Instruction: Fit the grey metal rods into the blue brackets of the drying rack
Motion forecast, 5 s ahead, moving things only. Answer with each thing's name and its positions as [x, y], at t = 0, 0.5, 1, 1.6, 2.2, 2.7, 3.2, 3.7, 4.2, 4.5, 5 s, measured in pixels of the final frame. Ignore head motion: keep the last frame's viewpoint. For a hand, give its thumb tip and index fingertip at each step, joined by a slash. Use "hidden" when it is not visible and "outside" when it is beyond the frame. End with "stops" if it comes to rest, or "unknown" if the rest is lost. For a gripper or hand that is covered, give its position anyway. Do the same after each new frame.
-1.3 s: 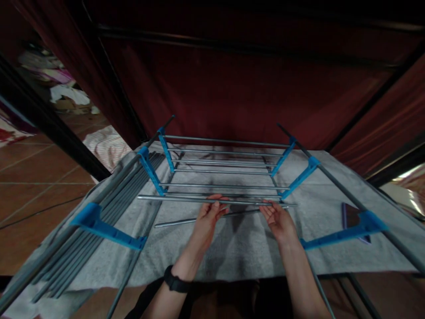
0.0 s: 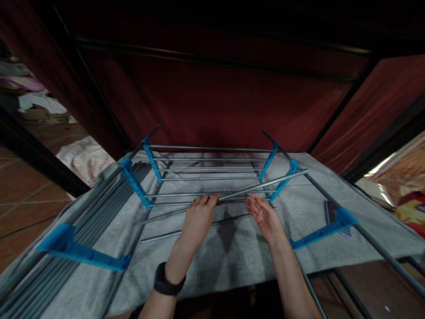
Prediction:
grey metal rod: [224, 197] [210, 202] [219, 194] [213, 172] [155, 166] [178, 178] [202, 185] [217, 187] [216, 195] [219, 197] [220, 198]
left hand: [209, 205]/[219, 195] [207, 206]/[217, 199] [220, 197]/[222, 192] [212, 182]/[212, 181] [177, 171]/[172, 170] [186, 173]/[179, 175] [207, 182]/[205, 184] [217, 192]/[222, 190] [205, 199]/[211, 192] [209, 203]/[214, 195] [210, 206]/[217, 195]
right hand: [257, 200]/[255, 197] [264, 193]/[263, 191] [266, 177]/[265, 178] [258, 180]/[254, 178] [244, 189]/[241, 188] [232, 198]/[225, 196] [256, 187]/[255, 187] [266, 186]/[268, 187] stops

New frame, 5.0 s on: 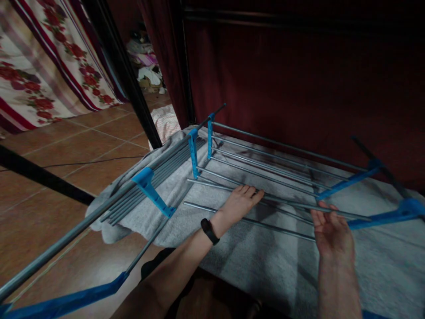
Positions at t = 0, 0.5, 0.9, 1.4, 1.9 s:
left hand: [251, 200]/[263, 193] [252, 200]/[261, 193] [248, 196]/[257, 193] [258, 193]/[261, 191] [263, 196]/[264, 192]
right hand: [329, 211]/[332, 212] [330, 210]/[331, 210] [325, 206]/[328, 209] [343, 201]/[339, 202] [354, 202]/[348, 203]

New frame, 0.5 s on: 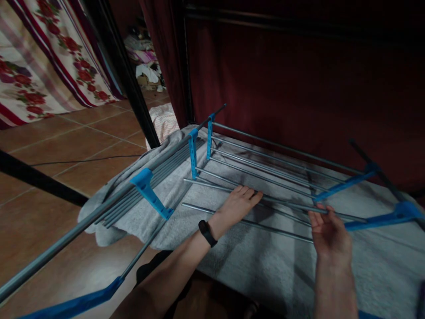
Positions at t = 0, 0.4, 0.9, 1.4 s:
left hand: [252, 202]/[261, 195] [247, 198]/[256, 195] [258, 195]/[261, 193] [263, 198]/[264, 194]
right hand: [329, 213]/[329, 213] [324, 209]/[327, 212] [342, 204]/[338, 206] [353, 206]/[347, 206]

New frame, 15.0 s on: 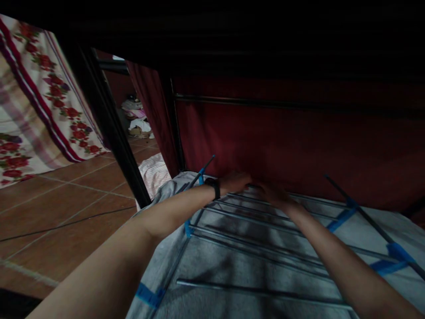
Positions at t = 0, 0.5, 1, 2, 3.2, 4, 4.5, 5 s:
right hand: [257, 189]/[251, 186] [258, 189]/[253, 187] [258, 192]/[252, 191] [259, 192]/[252, 190] [255, 192]/[252, 192] [254, 190]/[252, 193] [271, 181]/[267, 179] [350, 194]/[342, 202]

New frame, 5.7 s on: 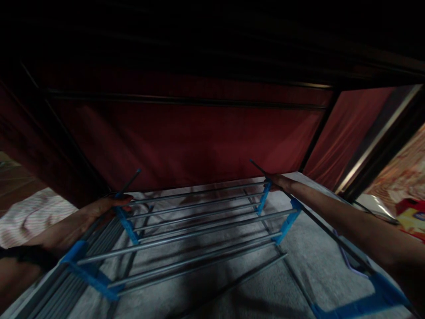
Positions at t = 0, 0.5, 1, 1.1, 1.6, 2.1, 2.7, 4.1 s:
grey metal rod: [226, 288] [226, 288] [226, 288] [226, 288] [226, 288] [226, 288] [209, 291] [211, 279]
drying rack with blue brackets: [214, 246] [214, 247] [213, 250] [213, 249] [214, 249] [210, 257] stops

